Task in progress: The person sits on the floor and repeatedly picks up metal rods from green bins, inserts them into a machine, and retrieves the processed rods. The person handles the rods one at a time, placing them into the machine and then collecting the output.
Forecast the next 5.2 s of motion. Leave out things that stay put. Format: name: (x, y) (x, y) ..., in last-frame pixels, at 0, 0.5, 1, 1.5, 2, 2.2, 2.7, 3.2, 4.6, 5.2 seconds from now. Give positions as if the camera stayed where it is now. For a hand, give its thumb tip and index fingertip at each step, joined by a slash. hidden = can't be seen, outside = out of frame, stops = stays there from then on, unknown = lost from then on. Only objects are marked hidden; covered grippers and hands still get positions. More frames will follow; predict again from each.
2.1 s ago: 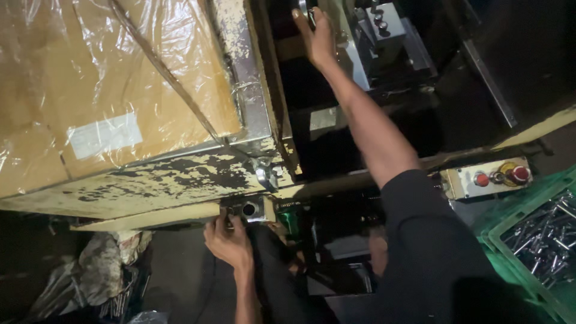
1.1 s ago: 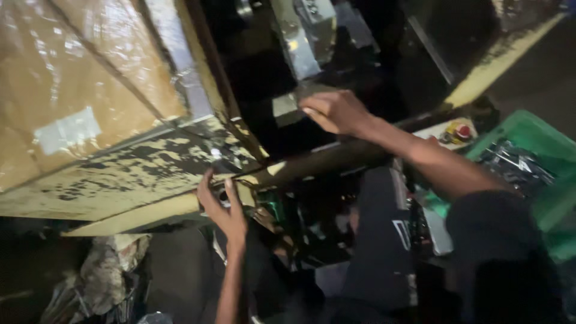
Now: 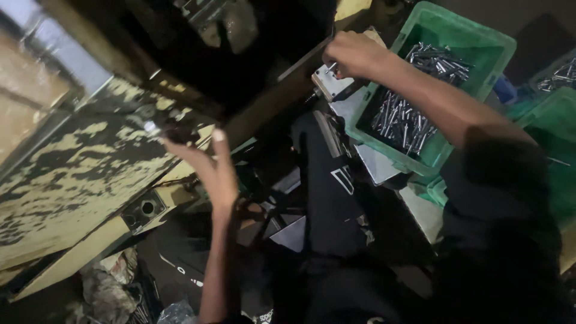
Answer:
worn yellow sliding machine door with plastic-covered panel: (40, 144) (78, 104) (212, 60) (139, 61) stops
thin shiny metal rod: (331, 67) (378, 67) (535, 181) outside hidden hidden hidden hidden hidden hidden
thin shiny metal rod: hidden hidden hidden hidden hidden hidden hidden (573, 141) (248, 154) (246, 155)
left hand: (218, 134)/(163, 141) (328, 95)/(256, 65) (384, 69)/(315, 26) (334, 123)/(320, 85) (281, 165)/(278, 159) (277, 173)/(274, 167) (276, 173)/(274, 166) (269, 178)/(267, 172) (235, 169)/(228, 163) (233, 175)/(228, 170)
right hand: (339, 78)/(329, 64) (373, 81)/(367, 66) (557, 176)/(526, 152) outside (544, 163)/(566, 147) (512, 152)/(534, 131) (541, 154)/(552, 153) outside (259, 149)/(254, 142) (260, 144)/(255, 139)

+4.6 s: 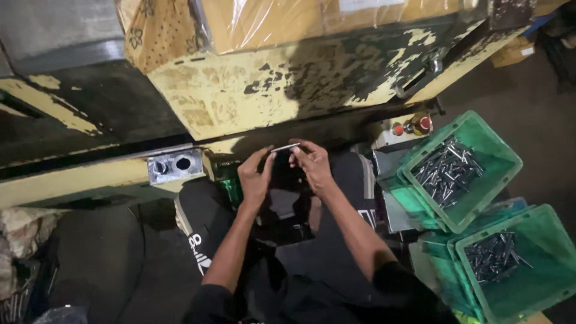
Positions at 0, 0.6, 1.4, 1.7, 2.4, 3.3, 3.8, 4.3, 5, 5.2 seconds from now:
worn yellow sliding machine door with plastic-covered panel: (311, 31) (311, 31) (311, 31) (311, 31) (311, 31) (311, 31) (311, 31) (311, 31) (304, 25) (283, 24)
thin shiny metal rod: (285, 148) (286, 147) (285, 149) (287, 151) (323, 140) (308, 127) (310, 129) hidden hidden hidden
left hand: (272, 153)/(268, 146) (272, 156)/(270, 151) (272, 155)/(269, 153) (271, 156)/(268, 151) (285, 167)/(283, 161) (271, 175)/(269, 168) (281, 166)/(279, 161) (411, 106)/(395, 92) (414, 114)/(407, 100) (403, 118)/(394, 104)
right hand: (295, 148)/(291, 142) (298, 145)/(293, 139) (293, 149)/(288, 145) (293, 152)/(288, 148) (323, 136)/(317, 134) (318, 138)/(313, 133) (318, 141)/(313, 134) (309, 150)/(305, 150) (325, 151)/(325, 158) (328, 150)/(325, 155)

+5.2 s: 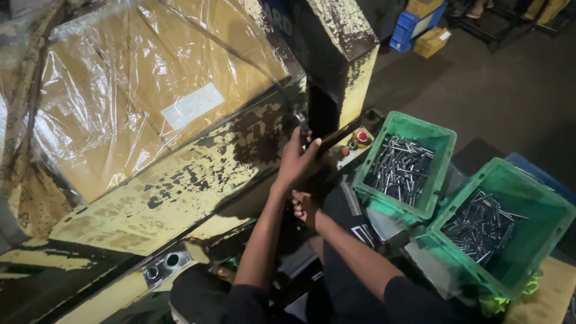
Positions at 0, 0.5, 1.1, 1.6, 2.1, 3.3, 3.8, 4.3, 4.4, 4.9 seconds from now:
worn yellow sliding machine door with plastic-covered panel: (162, 133) (124, 159) (66, 196) (126, 211) outside stops
thin shiny metal rod: hidden hidden (296, 206) (287, 214) (218, 180) hidden hidden hidden hidden hidden
left hand: (318, 142)/(308, 132) (293, 163)/(282, 150) (242, 191)/(234, 181) (185, 231)/(175, 224) (184, 265)/(174, 264) (168, 270)/(156, 269) (164, 274)/(143, 272) (162, 275)/(146, 272) stops
right hand: (291, 189)/(291, 194) (292, 193)/(290, 197) (288, 203)/(290, 211) (284, 206)/(282, 215) (221, 173)/(213, 178) unknown

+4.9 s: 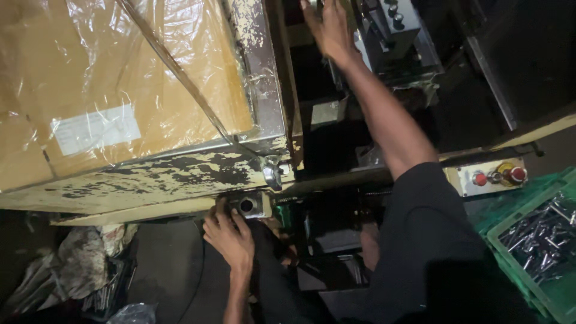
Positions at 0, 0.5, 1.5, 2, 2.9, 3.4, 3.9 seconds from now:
worn yellow sliding machine door with plastic-covered panel: (88, 137) (88, 137) (88, 137) (88, 137) (187, 154) (218, 115) (277, 104)
thin shiny metal rod: (334, 74) (333, 69) (332, 69) (332, 64) (478, 171) (450, 169) (501, 202)
left hand: (234, 211)/(223, 199) (224, 217)/(221, 198) (230, 210)/(219, 205) (229, 211)/(219, 202) (267, 159)/(222, 156) (357, 173)/(296, 149) (484, 200)/(418, 139)
right hand: (304, 7)/outside outside outside outside (473, 177)/(468, 169) (451, 180)/(451, 166) (497, 209)/(506, 208)

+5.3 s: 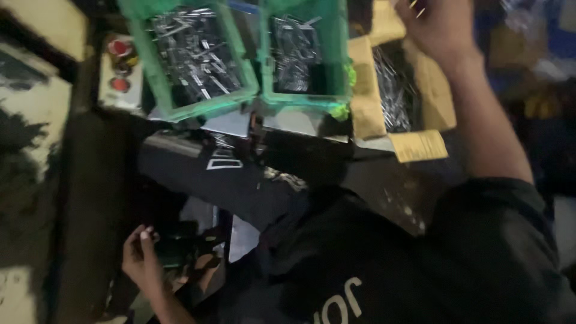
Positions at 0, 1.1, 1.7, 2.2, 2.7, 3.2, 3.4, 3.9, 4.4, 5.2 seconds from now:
thin shiny metal rod: hidden hidden hidden hidden (294, 30) (176, 94) (84, 202) (85, 250) (88, 253) (90, 255)
left hand: (144, 230)/(141, 226) (150, 233)/(144, 231) (152, 235)/(146, 234) (151, 236)/(146, 235) (146, 237)/(140, 235) (134, 226)/(120, 222) (126, 229)/(92, 228) (88, 272)/(78, 274) (86, 277)/(72, 281) (90, 275)/(73, 278)

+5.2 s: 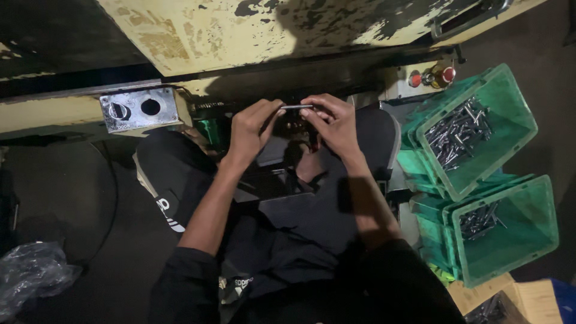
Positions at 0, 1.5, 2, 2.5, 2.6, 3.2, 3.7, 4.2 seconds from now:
thin shiny metal rod: (296, 107) (295, 110) (290, 115) (293, 118) (294, 121) (348, 133) (519, 236) hidden
left hand: (281, 112)/(280, 101) (280, 114)/(277, 106) (281, 119)/(279, 115) (280, 120)/(279, 121) (279, 121)/(279, 124) (289, 126)/(292, 121) (315, 116)/(309, 117) (458, 71)/(447, 42)
right hand: (303, 111)/(304, 102) (301, 114)/(301, 103) (305, 116)/(304, 106) (302, 121)/(302, 112) (300, 124)/(301, 115) (362, 142)/(366, 135) (521, 239)/(526, 236) (487, 229)/(490, 225)

